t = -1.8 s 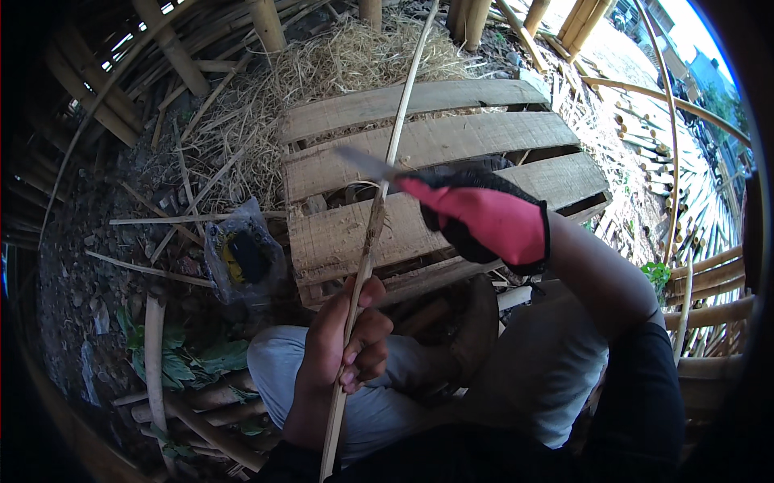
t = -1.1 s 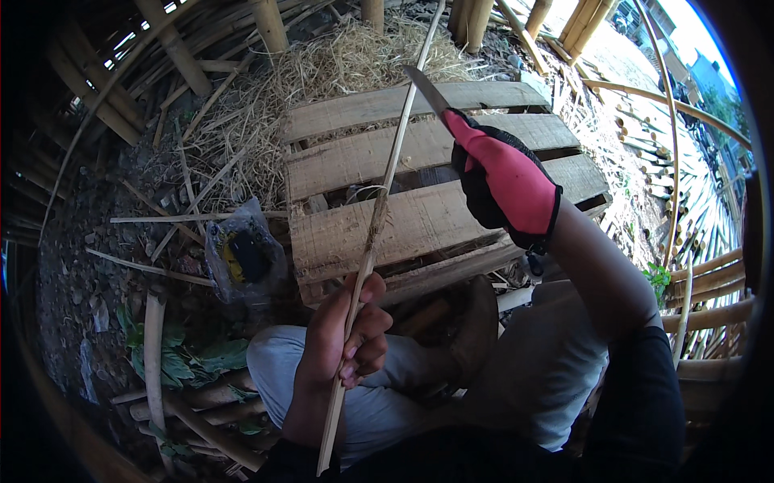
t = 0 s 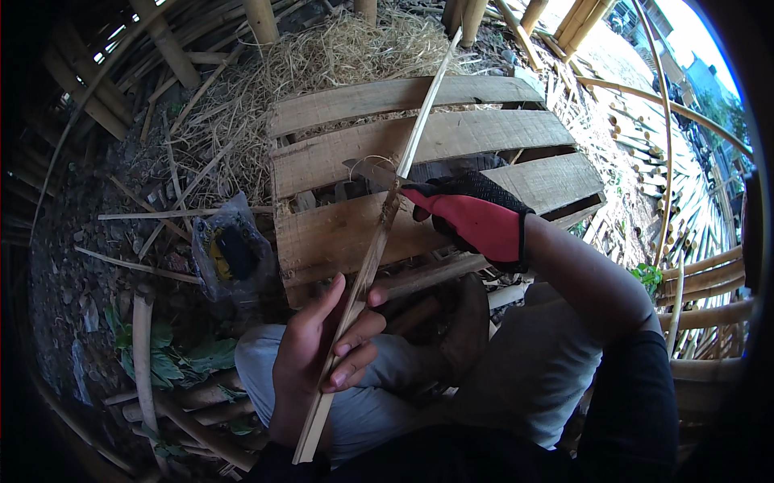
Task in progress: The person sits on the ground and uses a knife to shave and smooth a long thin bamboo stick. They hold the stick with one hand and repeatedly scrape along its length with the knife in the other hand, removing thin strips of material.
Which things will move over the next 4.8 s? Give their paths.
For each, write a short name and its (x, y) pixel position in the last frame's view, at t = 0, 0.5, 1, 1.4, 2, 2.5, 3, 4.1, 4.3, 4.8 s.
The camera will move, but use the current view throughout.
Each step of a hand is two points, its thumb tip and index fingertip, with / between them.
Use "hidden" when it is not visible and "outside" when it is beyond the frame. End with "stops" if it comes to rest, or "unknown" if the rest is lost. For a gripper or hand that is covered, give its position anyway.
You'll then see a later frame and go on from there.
long thin bamboo stick: (388, 213) (386, 193) (388, 201) (415, 187) (345, 183) (364, 178) (364, 164) (242, 164) (253, 165) (270, 168)
knife with pink handle: (392, 181) (415, 122) (381, 163) (440, 96) (458, 77) (369, 229) (391, 188) (458, 101) (454, 101) (433, 123)
left hand: (338, 277)/(373, 299) (336, 279)/(357, 311) (342, 284)/(357, 320) (350, 284)/(364, 322) (311, 273)/(330, 304) (319, 282)/(335, 316) (314, 278)/(331, 308) (230, 271)/(242, 286) (236, 268)/(250, 285) (252, 269)/(264, 286)
right hand: (424, 207)/(420, 223) (445, 136)/(440, 155) (398, 174)/(427, 204) (461, 111)/(467, 147) (478, 85)/(481, 135) (396, 235)/(422, 255) (419, 177)/(424, 215) (481, 94)/(479, 134) (464, 113)/(478, 118) (429, 141)/(452, 132)

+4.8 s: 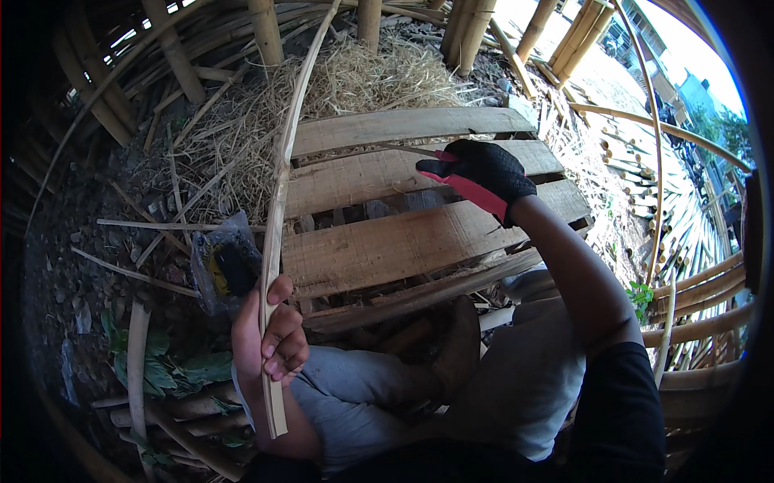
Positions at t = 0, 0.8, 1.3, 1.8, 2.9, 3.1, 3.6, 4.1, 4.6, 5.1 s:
long thin bamboo stick: (279, 190) (281, 193) (283, 195) (287, 198) (286, 196) (285, 197) (279, 200) (274, 201) (269, 205) (266, 204)
knife with pink handle: (429, 153) (439, 176) (398, 168) (392, 169) (409, 180) (374, 221) (367, 231) (358, 243) (346, 271) (361, 235)
right hand: (425, 171)/(447, 161) (460, 175)/(456, 175) (416, 179)/(412, 168) (413, 184)/(406, 166) (433, 186)/(421, 175) (410, 219)/(394, 211) (400, 248)/(363, 240) (418, 250)/(373, 232) (404, 290)/(359, 260) (412, 276)/(374, 234)

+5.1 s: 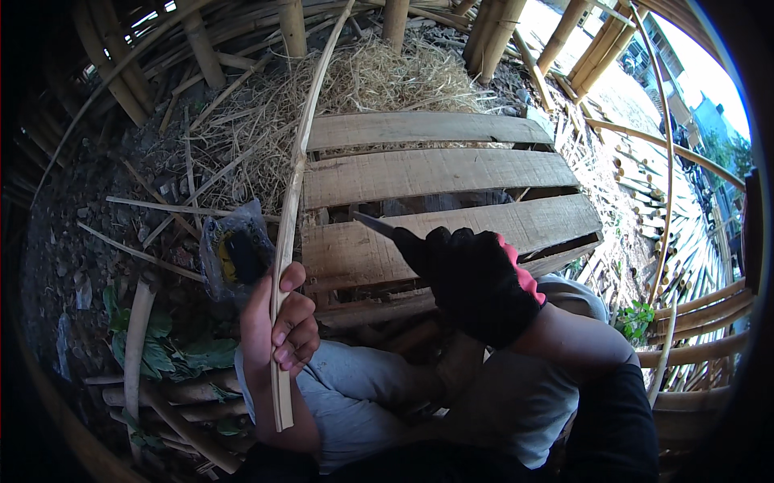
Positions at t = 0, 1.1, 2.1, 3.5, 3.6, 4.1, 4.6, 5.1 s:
long thin bamboo stick: (293, 191) (288, 186) (299, 184) (442, 222) (437, 223) (433, 222) (430, 224) (425, 230)
knife with pink handle: (385, 229) (382, 273) (446, 213) (470, 178) (450, 188) (406, 243) (440, 200) (426, 194)
left hand: (270, 271)/(283, 286) (267, 269)/(279, 283) (269, 267)/(287, 286) (385, 293)/(395, 321) (385, 294)/(395, 323) (380, 295)/(392, 322) (380, 294)/(392, 323) (368, 306)/(379, 344)
right hand: (432, 274)/(398, 230) (441, 307)/(404, 269) (500, 241)/(474, 204) (484, 190)/(478, 177) (469, 205)/(465, 191) (432, 255)/(442, 248) (453, 225)/(459, 223) (440, 204)/(436, 188)

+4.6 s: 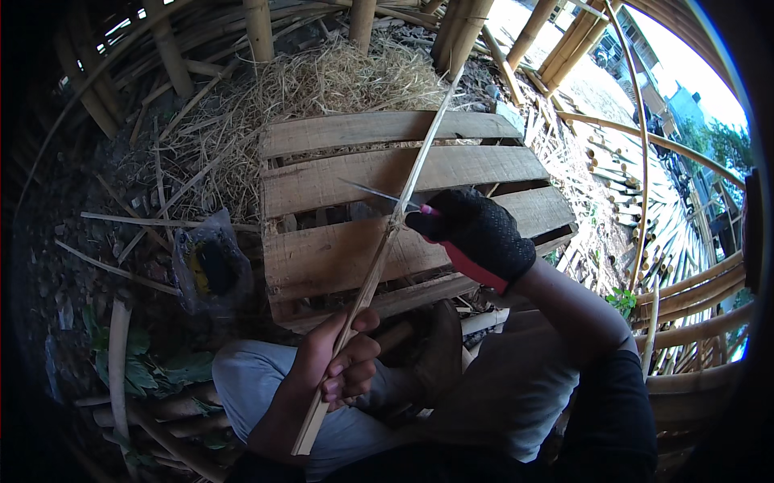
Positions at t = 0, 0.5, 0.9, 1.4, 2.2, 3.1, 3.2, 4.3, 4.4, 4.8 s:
long thin bamboo stick: (393, 227) (388, 233) (355, 247) (398, 224) (373, 242) (360, 263) (350, 264) (351, 241) (351, 241) (341, 241)
knife with pink handle: (404, 202) (390, 196) (355, 200) (313, 315) (404, 199) (366, 216) (363, 206) (383, 252) (395, 230) (436, 156)
left hand: (347, 301)/(360, 329) (332, 314)/(345, 352) (251, 366)/(294, 406) (372, 395)/(241, 302) (330, 385)/(323, 355) (330, 419)/(288, 349) (323, 367)/(292, 309) (296, 297)/(334, 321) (297, 295)/(333, 321) (289, 292)/(314, 309)
right hand: (418, 226)/(425, 224) (404, 206)/(399, 189) (367, 224)/(371, 199) (340, 327)/(335, 297) (419, 232)/(418, 213) (371, 234)/(371, 210) (370, 230)/(372, 211) (384, 250)/(384, 236) (388, 239)/(387, 226) (420, 177)/(414, 176)

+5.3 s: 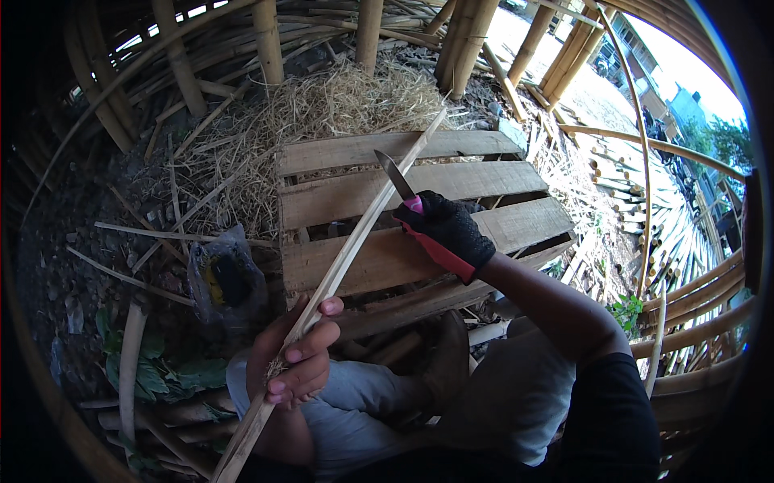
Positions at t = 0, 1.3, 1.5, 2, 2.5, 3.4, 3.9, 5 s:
long thin bamboo stick: (352, 246) (368, 250) (366, 248) (371, 248) (368, 253) (374, 247) (380, 245) (408, 209)
knife with pink handle: (406, 193) (376, 260) (389, 220) (415, 193) (373, 234) (434, 162) (445, 158) hidden
left hand: (300, 302)/(326, 310) (323, 300)/(344, 313) (322, 307)/(345, 311) (326, 309)/(350, 312) (327, 312)/(349, 317) (334, 312)/(355, 321) (342, 300)/(357, 316) (308, 307)/(339, 309)
right hand: (401, 220)/(403, 214) (389, 232)/(405, 236) (404, 205)/(407, 180) (424, 182)/(423, 158) (403, 205)/(398, 186) (441, 134)/(461, 158) (450, 136)/(467, 159) (455, 131)/(466, 162)

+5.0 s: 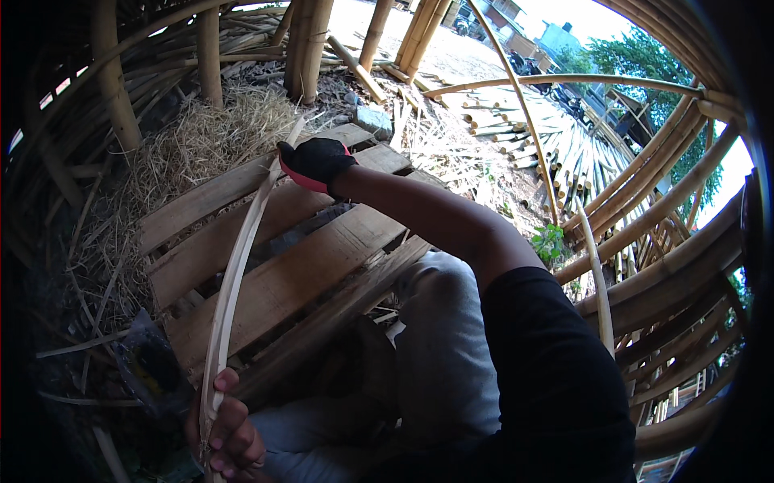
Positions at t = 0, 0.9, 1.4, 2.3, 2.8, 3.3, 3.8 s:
long thin bamboo stick: (239, 257) (216, 298) (228, 271) (215, 299) (205, 305) (215, 305) (203, 321)
knife with pink handle: hidden hidden (241, 269) (241, 195) (242, 239) (281, 168) (233, 252)
left hand: (195, 388)/(217, 382) (194, 411)/(204, 389) (203, 418)/(210, 386) (207, 383)/(217, 387) (207, 391)/(217, 396) (214, 385)/(221, 391) (205, 391)/(216, 395)
right hand: (279, 148)/(303, 173) (210, 241)/(245, 253) (241, 238)/(280, 249) (246, 189)/(276, 202) (234, 218)/(264, 217) (276, 144)/(305, 165) (227, 226)/(268, 233)

